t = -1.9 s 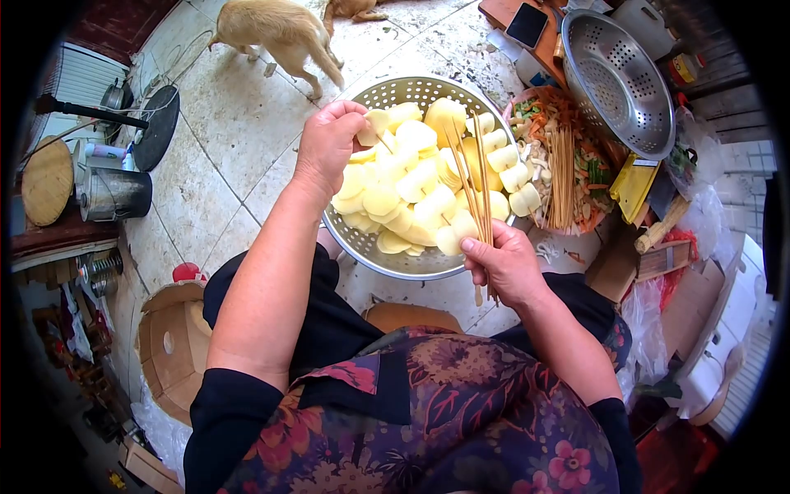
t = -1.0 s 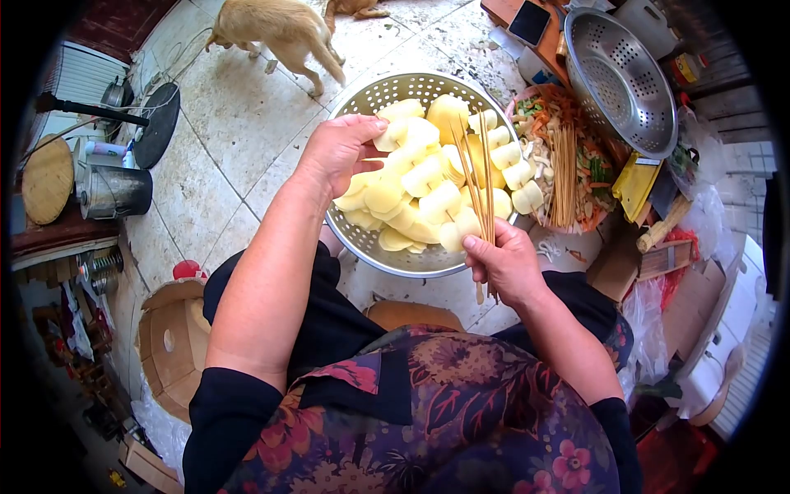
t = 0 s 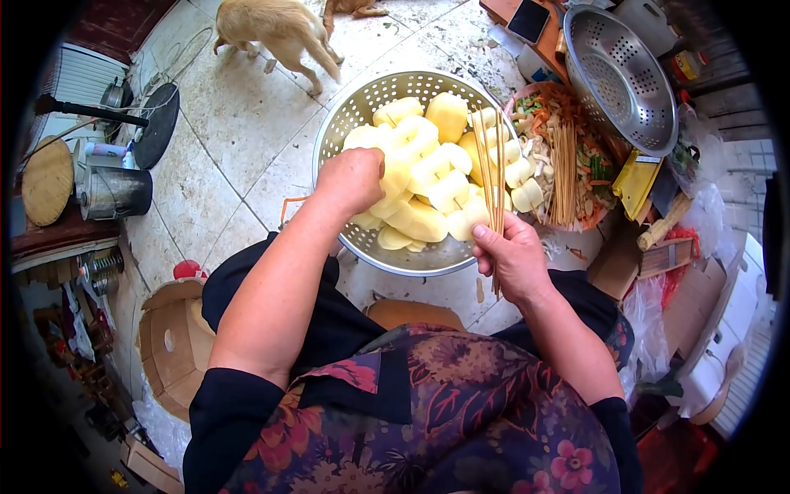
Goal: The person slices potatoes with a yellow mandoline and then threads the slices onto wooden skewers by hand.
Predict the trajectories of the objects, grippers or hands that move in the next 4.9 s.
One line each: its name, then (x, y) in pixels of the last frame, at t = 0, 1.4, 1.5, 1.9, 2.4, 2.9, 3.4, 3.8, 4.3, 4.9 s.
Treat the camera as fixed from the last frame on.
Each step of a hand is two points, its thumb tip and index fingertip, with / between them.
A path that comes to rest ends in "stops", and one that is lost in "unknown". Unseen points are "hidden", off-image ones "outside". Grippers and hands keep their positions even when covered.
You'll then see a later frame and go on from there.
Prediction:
bunch of wooden skewers: (494, 198) (484, 199) (482, 199) (478, 204) (486, 201) (485, 190) (483, 191) (489, 188) (477, 192) (488, 193)
wooden skewer with potato slices: (442, 177) (419, 176) (418, 177) (416, 181) (426, 178) (430, 169) (429, 168) (434, 163) (422, 171) (432, 172)
left hand: (375, 190)/(372, 177) (364, 112)/(364, 107) (359, 108)/(361, 105) (362, 110)/(367, 112) (375, 113)/(381, 117) (403, 126)/(411, 125) (415, 137)/(421, 130) (444, 170)/(432, 135) (370, 107)/(373, 107) (381, 105)/(387, 110)
right hand: (476, 227)/(473, 224) (466, 236)/(466, 235) (465, 237)/(463, 236) (463, 244)/(459, 240) (467, 235)/(463, 232) (466, 228)/(463, 223) (463, 228)/(460, 222) (467, 224)/(464, 221) (461, 231)/(459, 228) (471, 228)/(468, 225)

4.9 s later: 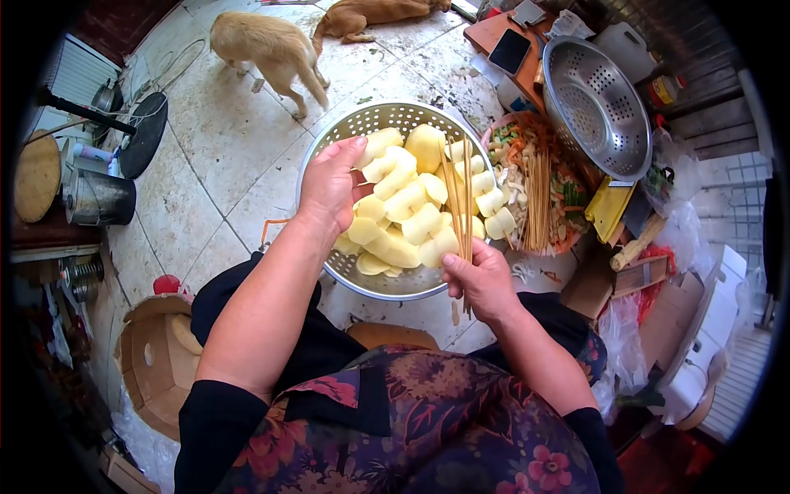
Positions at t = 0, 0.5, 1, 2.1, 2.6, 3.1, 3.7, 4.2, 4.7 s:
bunch of wooden skewers: (462, 222) (525, 202) (522, 206) (493, 205) (460, 216) (416, 222) (424, 216) (431, 216) (431, 220)
wooden skewer with potato slices: (410, 203) (483, 180) stops
left hand: (365, 138)/(370, 142) (372, 140)/(375, 148) (371, 139)/(373, 148) (405, 173)/(393, 153) (369, 200)/(357, 188) (350, 188)/(343, 185) (346, 155)/(346, 143) (359, 160)/(362, 160) (365, 160)/(368, 159)
right hand: (445, 255)/(442, 252) (508, 221)/(507, 222) (509, 229)/(510, 229) (499, 250)/(500, 238) (468, 257)/(471, 244) (419, 254)/(413, 255) (421, 255)/(418, 249) (425, 253)/(422, 248) (424, 259)/(423, 254)

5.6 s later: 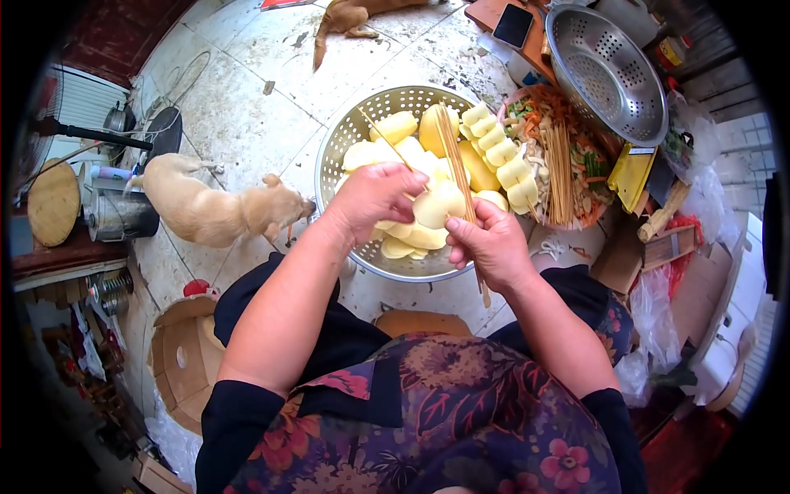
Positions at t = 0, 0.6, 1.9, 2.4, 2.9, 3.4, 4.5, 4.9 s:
bunch of wooden skewers: (462, 188) (477, 182) (460, 195) (458, 195) (468, 189) (475, 184) (459, 197) (461, 195)
wooden skewer with potato slices: (413, 174) (434, 171) (405, 185) (407, 187) (426, 177) (435, 172) (407, 186) (409, 184)
left hand: (418, 173)/(419, 176) (385, 186)/(379, 171) (332, 117)/(328, 114) (338, 122)/(339, 118) (412, 161)/(419, 163) (385, 183)/(372, 163) (335, 120)/(336, 115) (351, 121)/(355, 120)
right hand: (451, 220)/(448, 211) (464, 211)/(461, 204) (454, 233)/(451, 229) (452, 235)/(449, 227) (460, 223)/(454, 217) (465, 216)/(460, 210) (452, 235)/(446, 231) (453, 233)/(448, 228)

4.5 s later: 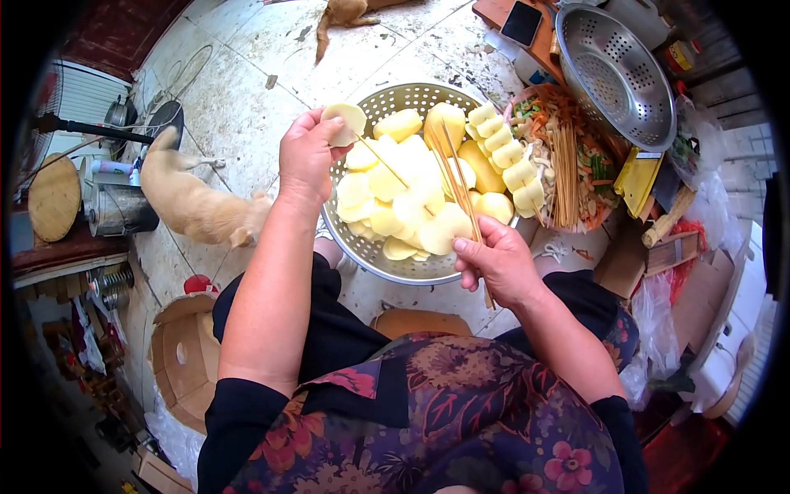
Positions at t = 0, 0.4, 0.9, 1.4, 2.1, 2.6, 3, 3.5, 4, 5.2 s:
bunch of wooden skewers: (464, 201) (466, 199) (463, 199) (482, 189) (476, 193) (470, 197) (465, 199) (466, 199) (464, 201) (491, 184)
wooden skewer with potato slices: (411, 189) (413, 187) (411, 186) (435, 173) (427, 181) (416, 184) (410, 188) (412, 187) (413, 189) (442, 163)
left hand: (337, 118)/(338, 113) (353, 120)/(358, 118) (363, 130)/(367, 131) (379, 144)/(373, 141) (373, 175)/(366, 168) (344, 126)/(343, 118) (338, 121)/(336, 112) (348, 119)/(358, 118) (362, 126)/(364, 125) (383, 198)/(375, 187)
right hand: (456, 240)/(450, 235) (457, 239)/(452, 232) (456, 240)/(450, 232) (471, 224)/(466, 217) (467, 231)/(462, 221) (464, 237)/(458, 232) (460, 241)/(453, 236) (460, 241)/(454, 234) (458, 243)/(453, 237) (485, 221)/(476, 208)

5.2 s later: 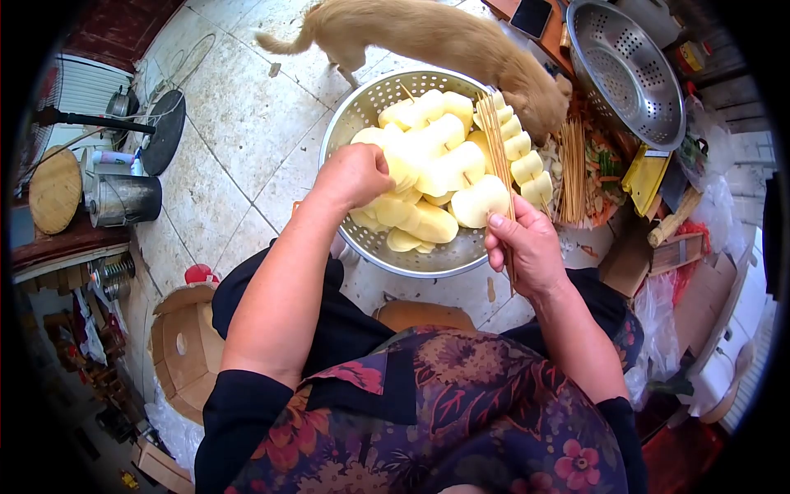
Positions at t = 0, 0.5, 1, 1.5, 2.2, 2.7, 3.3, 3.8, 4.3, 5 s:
bunch of wooden skewers: (500, 177) (497, 184) (486, 191) (475, 194) (475, 195) (475, 196) (480, 196) (479, 190) (513, 179) (541, 184)
wooden skewer with potato slices: (451, 153) (446, 163) (434, 175) (418, 180) (417, 182) (417, 183) (426, 181) (427, 178) (463, 158) (504, 156)
left hand: (388, 188)/(380, 177) (378, 199)/(372, 193) (374, 172)/(370, 168) (349, 115)/(353, 106) (352, 117)/(358, 110) (353, 115)/(357, 107) (373, 121)/(379, 125) (396, 131)/(387, 120) (392, 119)/(385, 116) (395, 128)/(384, 120)
right hand: (493, 215)/(484, 201) (489, 220)/(481, 211) (478, 228)/(471, 221) (470, 237)/(462, 228) (470, 238)/(464, 232) (469, 238)/(463, 232) (473, 238)/(466, 231) (472, 235)/(466, 228) (503, 217)/(497, 210) (529, 209)/(526, 204)

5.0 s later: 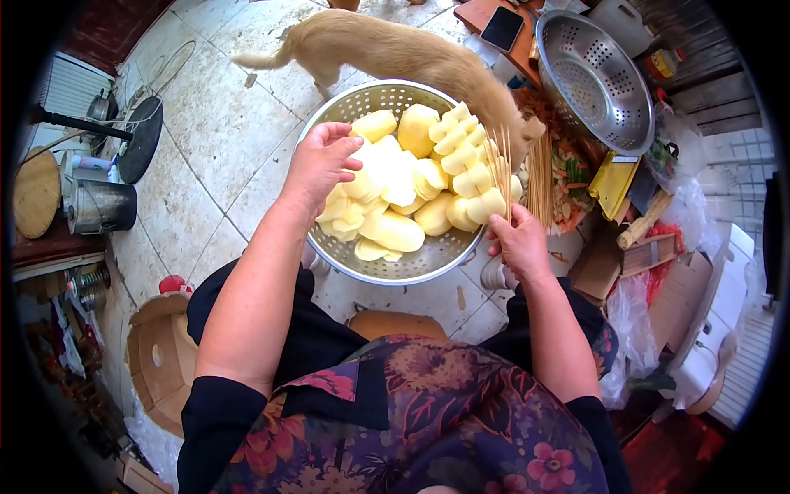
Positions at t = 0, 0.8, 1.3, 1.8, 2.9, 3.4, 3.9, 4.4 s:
bunch of wooden skewers: (505, 191) (427, 205) (419, 201) (421, 202) (425, 193) (435, 192) (443, 190) (427, 197)
wooden skewer with a potato slice: hidden hidden (394, 204) (395, 204) (399, 200) (393, 186) (401, 184) (382, 196)
potato slice: hidden hidden hidden hidden hidden hidden (339, 156) (324, 128)
left hand: (362, 139)/(352, 132) (354, 185)/(345, 170) (357, 155)/(350, 144) (356, 151)/(356, 144) (366, 150)/(365, 151) (410, 203)/(408, 203) (356, 186)/(346, 173) (317, 123)/(313, 118)
right hand: (493, 216)/(490, 211) (440, 242)/(440, 242) (415, 239)/(414, 227) (418, 240)/(416, 229) (423, 229)/(420, 223) (421, 228)/(418, 216) (429, 223)/(426, 219) (422, 241)/(417, 236)

